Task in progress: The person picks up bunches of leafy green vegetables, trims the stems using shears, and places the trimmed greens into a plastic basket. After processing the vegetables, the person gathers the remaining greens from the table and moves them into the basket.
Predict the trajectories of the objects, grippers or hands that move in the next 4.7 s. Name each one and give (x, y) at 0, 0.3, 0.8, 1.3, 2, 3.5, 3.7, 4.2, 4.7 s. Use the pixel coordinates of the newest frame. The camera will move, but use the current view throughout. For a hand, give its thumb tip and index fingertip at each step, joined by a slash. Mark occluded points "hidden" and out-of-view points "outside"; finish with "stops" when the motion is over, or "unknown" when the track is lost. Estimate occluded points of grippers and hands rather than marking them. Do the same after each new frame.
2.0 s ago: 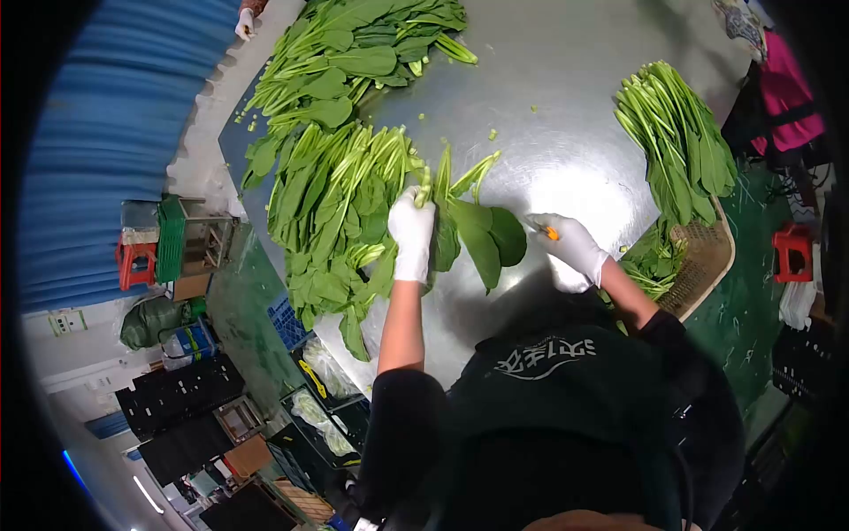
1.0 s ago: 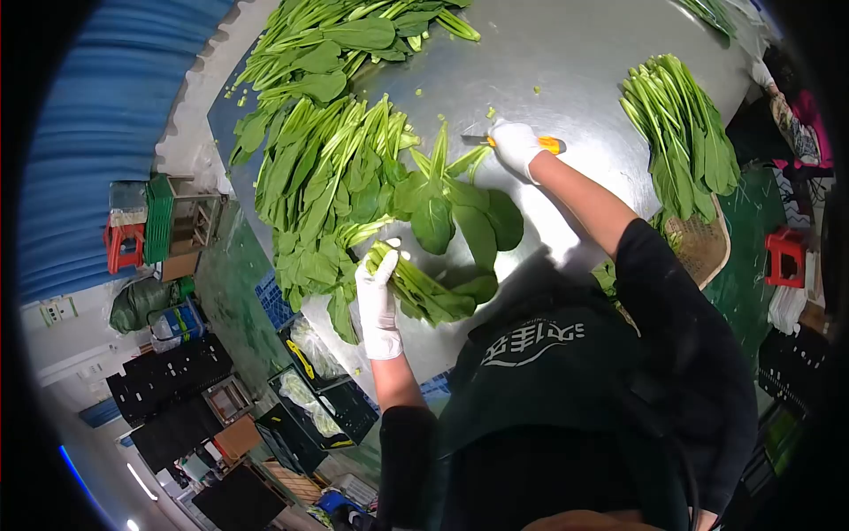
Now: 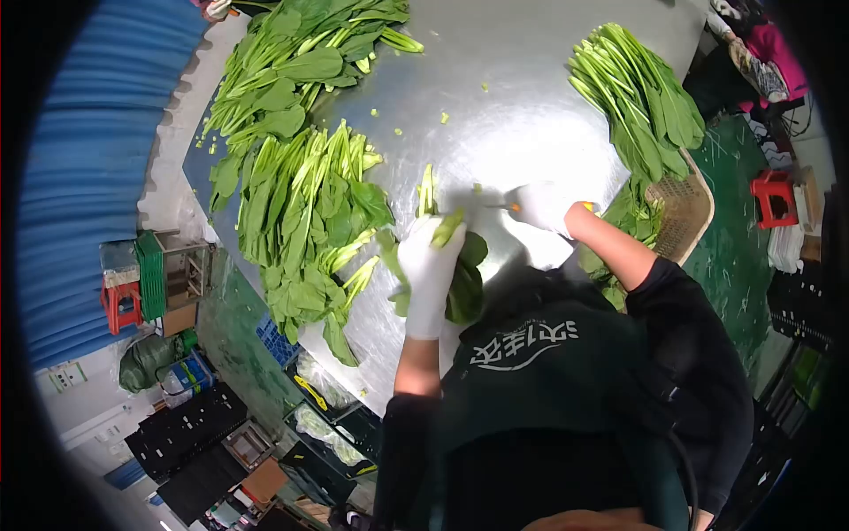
orange-handled utility knife: (520, 207) (442, 174) (423, 185) (536, 234) (471, 206) (460, 197) (455, 220) (483, 206) (496, 238)
bunch of leafy greens: (451, 259) (411, 283) (378, 325) (360, 308) (390, 256) (442, 276) (437, 281) (391, 307) (424, 299)
broad-leafed green stalk: hidden (449, 254) (455, 266) (453, 274) (453, 274) (458, 290) hidden hidden hidden
left hand: (456, 228)/(446, 228) (380, 274)/(374, 260) (335, 318)/(322, 316) (370, 284)/(368, 278) (424, 212)/(413, 210) (443, 233)/(433, 229) (433, 241)/(423, 240) (319, 304)/(308, 292) (424, 265)/(409, 255)
right hand: (511, 215)/(512, 205) (443, 177)/(434, 176) (412, 193)/(411, 189) (546, 245)/(539, 234) (469, 212)/(467, 204) (442, 204)/(449, 215) (448, 230)/(456, 219) (487, 216)/(488, 218) (483, 255)/(481, 241)

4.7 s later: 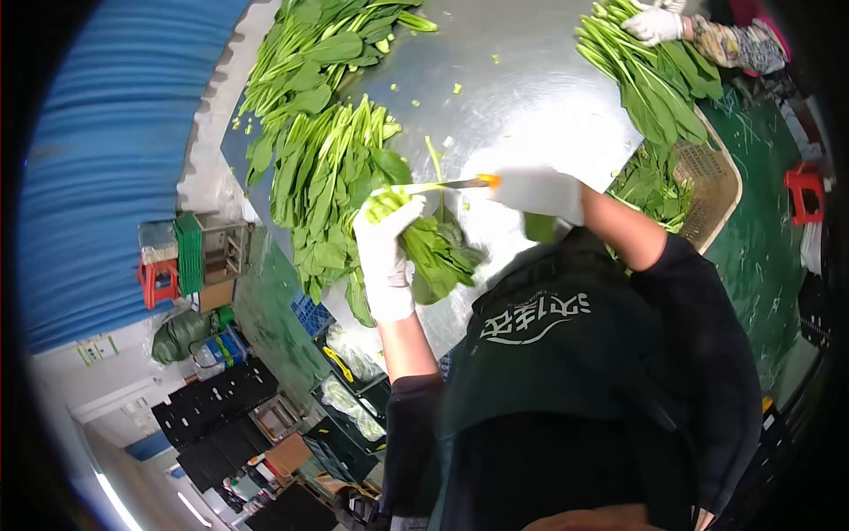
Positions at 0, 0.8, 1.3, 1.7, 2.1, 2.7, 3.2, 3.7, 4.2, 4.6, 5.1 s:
orange-handled utility knife: (486, 181) (644, 254) (631, 198) (671, 77) (648, 117) (682, 56) (669, 18) (651, 101) (780, 222) (694, 208) (725, 201)
bunch of leafy greens: (422, 243) (637, 65) (640, 77) hidden hidden hidden hidden hidden hidden hidden hidden
loose green leaf: hidden hidden hidden hidden hidden hidden hidden (599, 82) (738, 206) hidden hidden
leafy green sprig: hidden hidden hidden hidden hidden hidden hidden (620, 56) (625, 32) (612, 43) hidden
left hand: (417, 206)/(404, 197) (574, 4)/outside (451, 90)/(453, 86) (448, 185)/(453, 185) (561, 80)/(559, 75) (572, 71)/(570, 65) (582, 49)/(566, 27) (602, 37)/(597, 20) outside (569, 4)/outside (638, 168)/(638, 142)
right hand: (472, 196)/(471, 185) (637, 253)/(640, 254) (623, 200)/(625, 190) (653, 50)/(659, 34) (637, 107)/(640, 86) (675, 57)/(681, 52) (654, 12)/(655, 10) (632, 91)/(620, 84) (780, 234)/(762, 229) (685, 207)/(692, 200) (715, 187)/(721, 184)

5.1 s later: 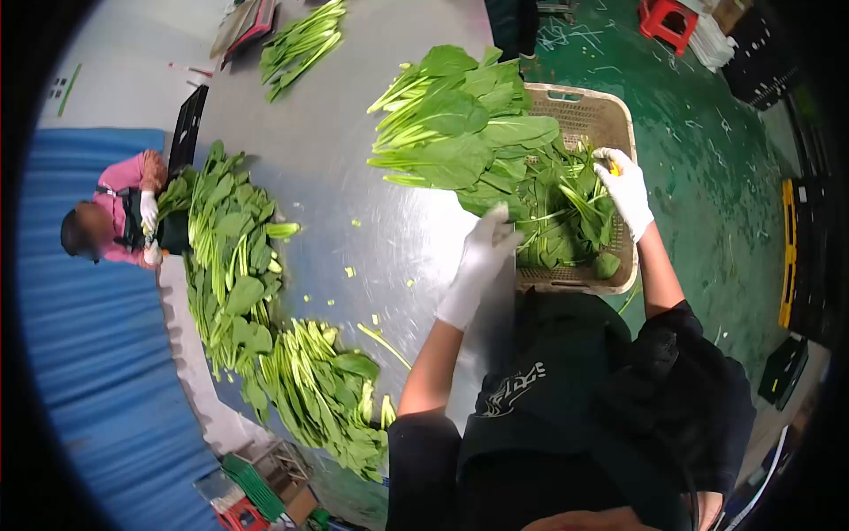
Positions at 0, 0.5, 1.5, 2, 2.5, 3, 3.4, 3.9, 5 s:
orange-handled utility knife: (613, 167) (439, 303) (401, 401) (449, 353) (493, 339) (488, 295) (532, 302) (534, 352) (537, 298)
large pile of leafy greens: (322, 396) (322, 396) (333, 380) (381, 345) (373, 382) (367, 350) stops
long leafy green stalk: hidden (383, 450) hidden hidden hidden (428, 385) (412, 352) (425, 398) (497, 344)
left hand: (518, 235)/(502, 208) (396, 432)/(389, 429) (287, 383)/(283, 379) (322, 335)/(317, 327) (434, 439)/(430, 433) (363, 419)/(351, 412) (383, 449)/(370, 446) (490, 366)/(480, 360) (506, 322)/(500, 312)
right hand: (596, 167)/(599, 155) (437, 306)/(420, 305) (386, 396)/(379, 380) (433, 335)/(434, 335) (491, 350)/(480, 343) (478, 315)/(479, 302) (498, 303)/(506, 303) (506, 353)/(514, 357) (532, 310)/(529, 294)

